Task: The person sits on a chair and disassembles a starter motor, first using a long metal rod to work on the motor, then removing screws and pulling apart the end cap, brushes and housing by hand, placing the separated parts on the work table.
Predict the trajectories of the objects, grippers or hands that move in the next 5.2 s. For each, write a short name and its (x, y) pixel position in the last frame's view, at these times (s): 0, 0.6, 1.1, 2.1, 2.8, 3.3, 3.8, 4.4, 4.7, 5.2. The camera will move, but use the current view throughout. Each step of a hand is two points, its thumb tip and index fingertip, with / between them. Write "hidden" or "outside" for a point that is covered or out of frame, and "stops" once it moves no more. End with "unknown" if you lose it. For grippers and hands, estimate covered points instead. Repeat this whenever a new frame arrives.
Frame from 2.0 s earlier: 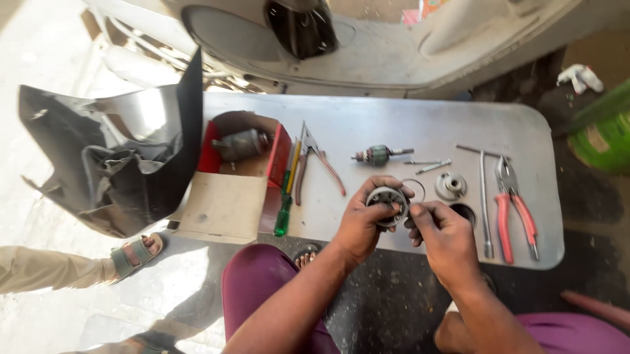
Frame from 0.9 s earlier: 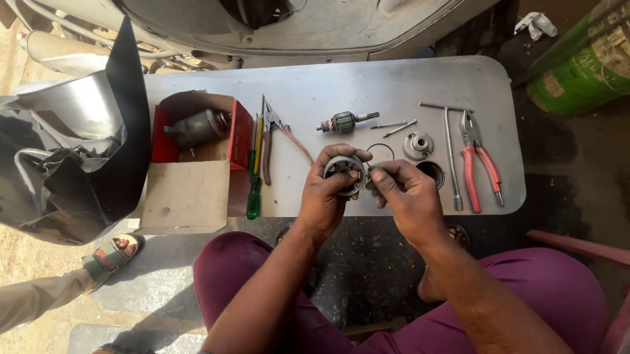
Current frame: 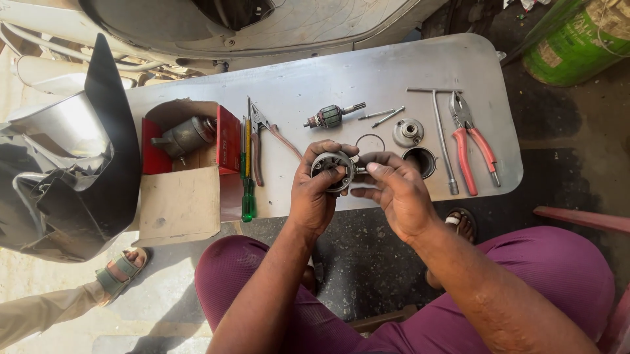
round metal motor end cap: (332, 172) (328, 173) (291, 168) (292, 169) (324, 185) (324, 189) (317, 184) (337, 180) stops
terminal bolt with carbon brush: (358, 171) (350, 169) (316, 161) (316, 162) (348, 183) (343, 186) (338, 188) (351, 190) (354, 190) (359, 190)
small terminal washer: (361, 171) (357, 170) (367, 195) (358, 190) (358, 190) (358, 190) (358, 190) hidden hidden hidden
left hand: (341, 169)/(334, 147) (338, 170)/(334, 146) (300, 165)/(287, 141) (295, 171)/(293, 141) (304, 166)/(330, 161) (308, 169)/(333, 163) (298, 165)/(322, 159) (334, 170)/(347, 158) (342, 175)/(347, 156) (334, 170)/(345, 153)
right hand: (374, 169)/(365, 160) (364, 180)/(361, 164) (366, 199)/(368, 187) (376, 192)/(375, 185) (361, 188)/(359, 177) (358, 188)/(360, 182) (351, 203)/(345, 180) (346, 195)/(346, 174) (346, 197)/(352, 177) (344, 192)/(349, 177)

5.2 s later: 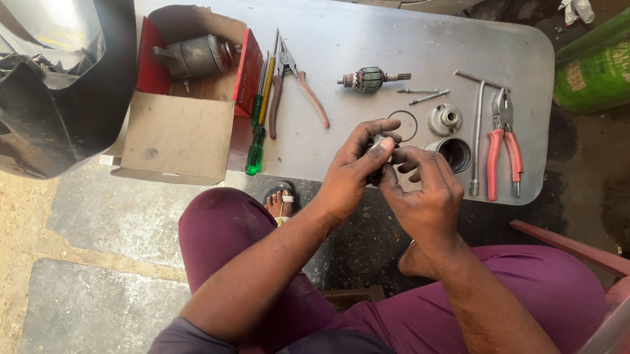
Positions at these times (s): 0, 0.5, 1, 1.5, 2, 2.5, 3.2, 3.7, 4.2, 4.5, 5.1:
round metal motor end cap: (379, 154) (382, 182) (380, 181) (379, 177) (383, 174) (388, 177) (383, 173) (376, 170) stops
left hand: (385, 141)/(394, 124) (396, 164)/(410, 162) (396, 168)/(407, 163) (398, 172)/(406, 161) (404, 176)/(409, 159) (414, 184)/(416, 160) (408, 178)/(412, 163) (399, 180)/(400, 164) (382, 180)/(393, 167) (383, 186)/(392, 168) (388, 180)/(392, 164)
right hand: (385, 167)/(398, 153) (417, 180)/(425, 161) (410, 181)/(423, 168) (412, 174)/(420, 168) (426, 170)/(425, 164) (429, 171)/(424, 167) (425, 181)/(438, 161) (413, 181)/(423, 161) (409, 182)/(413, 169) (405, 185)/(411, 172) (403, 181)/(413, 164)

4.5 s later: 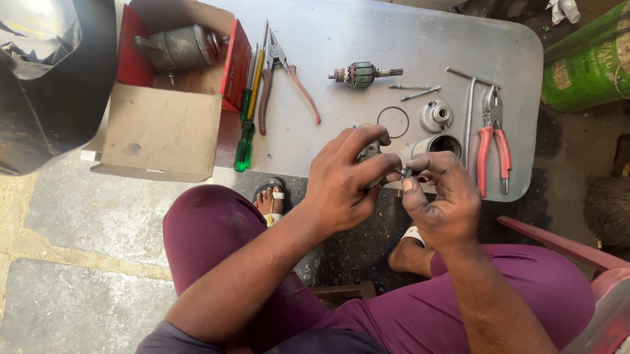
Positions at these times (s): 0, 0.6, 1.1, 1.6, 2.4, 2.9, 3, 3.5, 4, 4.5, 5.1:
round metal motor end cap: (370, 160) (373, 160) (376, 160) (374, 166) (375, 166) (374, 175) stops
left hand: (384, 179)/(395, 161) (389, 173)/(394, 156) (400, 174)/(400, 163) (397, 173)/(402, 166) (402, 177)/(406, 160) (399, 173)/(404, 163) (399, 171)/(407, 159) (400, 172)/(407, 161) (401, 167)/(409, 159) (401, 168)/(410, 159) (397, 170)/(408, 164)
right hand: (407, 178)/(413, 164) (405, 173)/(416, 156) (405, 173)/(422, 160) (408, 179)/(424, 164) (410, 177)/(419, 165) (410, 181)/(419, 167) (413, 178)/(421, 165) (421, 176)/(427, 166) (425, 171)/(430, 160) (428, 170)/(431, 159) (422, 180)/(431, 167)

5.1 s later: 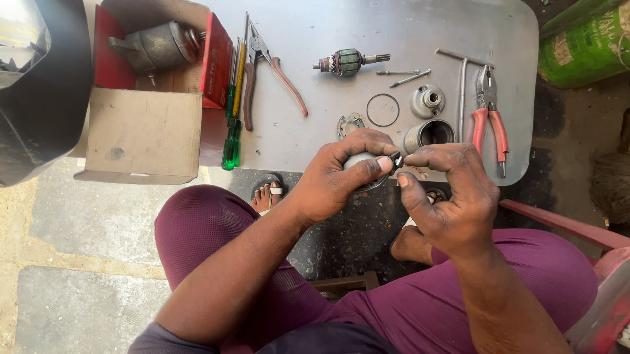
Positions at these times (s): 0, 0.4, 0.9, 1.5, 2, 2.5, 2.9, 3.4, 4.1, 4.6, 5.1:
round metal motor end cap: (364, 170) (361, 176) (364, 174) (366, 175) (373, 193) (361, 195) (362, 189) (359, 169) (364, 175) stops
terminal bolt with carbon brush: (397, 161) (395, 173) (395, 167) (402, 172) (395, 192) (390, 196) (394, 183) (400, 162) (391, 165) (400, 158) (400, 166)
left hand: (383, 164)/(394, 156) (384, 170)/(396, 164) (385, 171)/(398, 164) (388, 179)/(402, 165) (386, 181)/(397, 190) (385, 186)/(392, 192) (388, 176)/(392, 183) (380, 158)/(373, 155) (386, 183)/(378, 159) (386, 176)/(389, 140) (391, 187)/(403, 149)
right hand: (408, 172)/(416, 159) (404, 178)/(408, 167) (398, 174)/(410, 166) (407, 181)/(409, 182) (393, 198)/(404, 199) (388, 196)/(399, 193) (397, 189)/(403, 182) (405, 174)/(409, 156) (397, 177)/(401, 161) (410, 167)/(416, 152) (417, 172)/(421, 162)

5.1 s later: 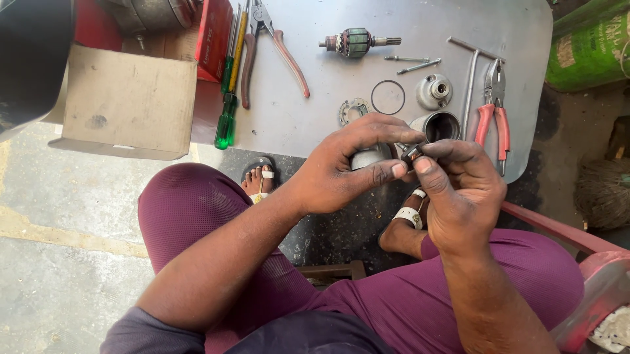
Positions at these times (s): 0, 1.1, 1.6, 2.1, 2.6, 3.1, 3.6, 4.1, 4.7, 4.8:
round metal motor end cap: (372, 158) (362, 160) (362, 149) (366, 152) (369, 158) (368, 157) (371, 157) (365, 156) (372, 156) (374, 152)
terminal bolt with carbon brush: (409, 153) (406, 160) (401, 160) (418, 162) (406, 151) (397, 146) (404, 153) (400, 164) (412, 162) (400, 163)
left hand: (399, 174)/(415, 135) (394, 177)/(407, 146) (390, 173)/(397, 149) (396, 170)/(398, 144) (392, 170)/(392, 146) (385, 159)/(384, 143) (394, 172)/(390, 148) (344, 112)/(382, 126) (360, 122)/(389, 130) (365, 124)/(389, 123)
right hand: (425, 161)/(431, 150) (417, 174)/(424, 150) (408, 172)/(415, 156) (423, 169)/(431, 155) (421, 160)/(421, 147) (403, 159)/(415, 149) (408, 164)/(414, 149) (409, 178)/(417, 156) (421, 174)/(426, 154) (409, 173)/(412, 155)

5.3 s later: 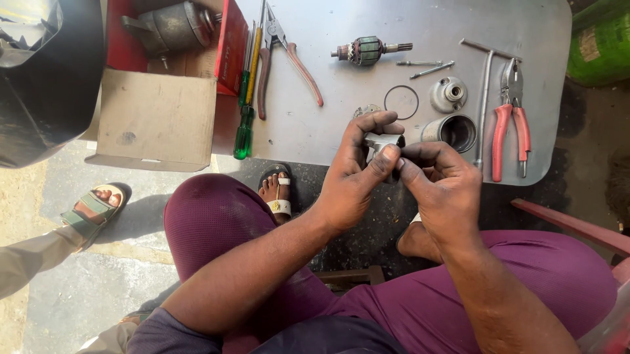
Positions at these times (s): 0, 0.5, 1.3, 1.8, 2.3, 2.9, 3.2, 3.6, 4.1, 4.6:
round metal motor end cap: (384, 149) (378, 147) (388, 149) (388, 143) (393, 145) (378, 146) (379, 143) (383, 152) (389, 155) (410, 116)
terminal bolt with carbon brush: (400, 162) (400, 150) (402, 126) (402, 124) (406, 121) (391, 131) (388, 119) (396, 128) (403, 133) (436, 114)
left hand: (390, 150)/(391, 117) (378, 153)/(376, 121) (385, 156)/(384, 124) (387, 159)/(380, 132) (390, 158)/(385, 134) (381, 137)/(378, 118) (379, 133)/(377, 117) (385, 141)/(384, 124) (389, 149)/(392, 129) (390, 153)/(385, 134)
right hand: (401, 163)/(403, 153) (389, 149)/(405, 133) (404, 145)/(422, 133) (404, 146)/(413, 133) (407, 138)/(424, 127) (402, 146)/(409, 129) (393, 153)/(398, 144) (405, 144)/(413, 125) (404, 152)/(413, 133) (425, 124)/(439, 127)

